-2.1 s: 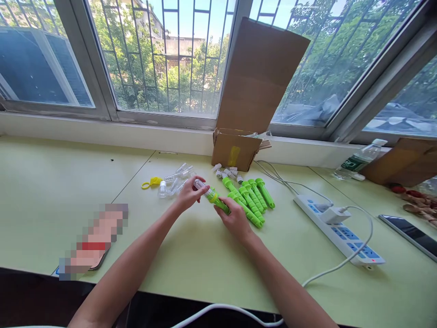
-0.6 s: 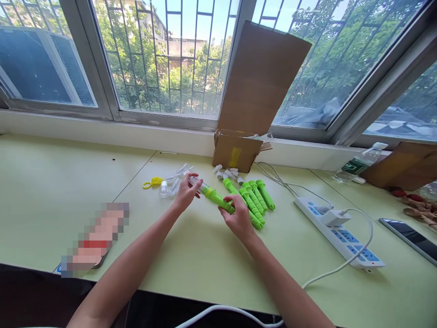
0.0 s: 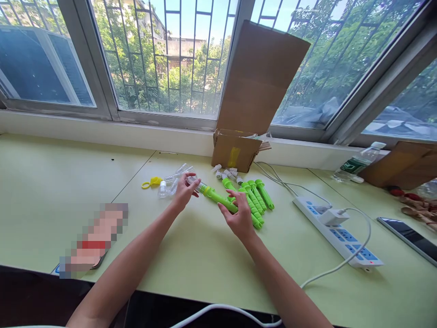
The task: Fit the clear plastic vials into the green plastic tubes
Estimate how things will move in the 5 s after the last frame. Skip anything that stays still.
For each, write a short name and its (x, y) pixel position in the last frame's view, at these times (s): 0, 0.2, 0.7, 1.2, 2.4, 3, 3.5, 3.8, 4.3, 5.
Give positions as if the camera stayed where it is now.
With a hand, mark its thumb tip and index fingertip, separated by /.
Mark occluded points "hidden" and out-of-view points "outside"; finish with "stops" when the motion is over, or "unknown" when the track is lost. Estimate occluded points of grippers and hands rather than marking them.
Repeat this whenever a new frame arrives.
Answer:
right hand: (222, 205)/(226, 192) (223, 205)/(226, 196) (223, 203)/(227, 192) (221, 204)/(224, 193) (217, 208)/(221, 198) (218, 206)/(216, 205) (215, 209)/(215, 201) (218, 206)/(215, 216) (216, 207)/(217, 200) (220, 202)/(214, 211)

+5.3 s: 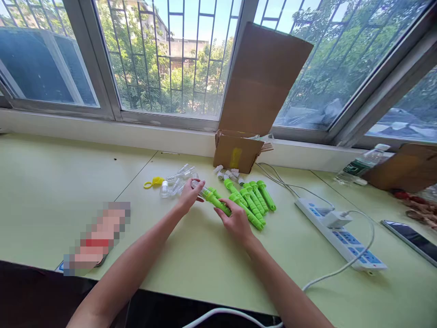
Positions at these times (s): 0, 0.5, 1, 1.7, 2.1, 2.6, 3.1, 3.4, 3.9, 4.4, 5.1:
right hand: (216, 209)/(217, 201) (216, 208)/(215, 201) (216, 206)/(212, 213) (218, 208)/(218, 198) (213, 210)/(212, 200) (217, 207)/(208, 210) (217, 210)/(217, 202) (212, 212)/(216, 215) (209, 215)/(217, 223) (215, 210)/(216, 204) (207, 219)/(214, 222)

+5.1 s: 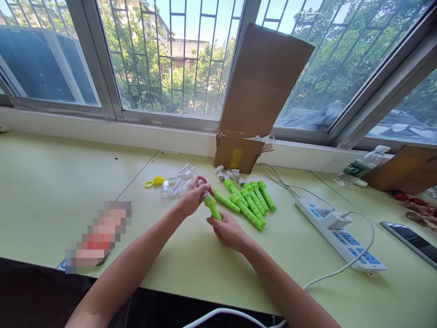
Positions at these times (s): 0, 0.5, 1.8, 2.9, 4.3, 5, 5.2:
green plastic tube: (214, 209) (213, 211) (216, 208) (214, 209) (209, 192) (210, 186) (210, 188)
clear plastic vial: (203, 187) (203, 188) (206, 185) (205, 185) (203, 164) (215, 164) (219, 167)
right hand: (208, 219)/(215, 222) (205, 221)/(215, 225) (210, 216)/(216, 222) (207, 219)/(215, 223) (214, 207)/(221, 198) (215, 207)/(219, 199) (215, 208)/(218, 199)

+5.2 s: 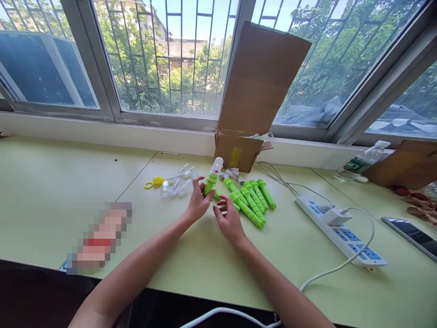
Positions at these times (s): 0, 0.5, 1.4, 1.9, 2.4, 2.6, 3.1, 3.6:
green plastic tube: (209, 187) (214, 191) stops
left hand: (215, 192)/(206, 180) (223, 197)/(211, 181) (222, 196)/(210, 177) (222, 198)/(215, 178) (221, 197)/(211, 179) (221, 198)/(213, 179) stops
right hand: (214, 206)/(217, 198) (211, 212)/(211, 208) (211, 208)/(210, 208) (211, 209)/(210, 209) (211, 210)/(210, 210) (212, 210)/(211, 210) (211, 210)/(212, 212) (211, 210)/(217, 213)

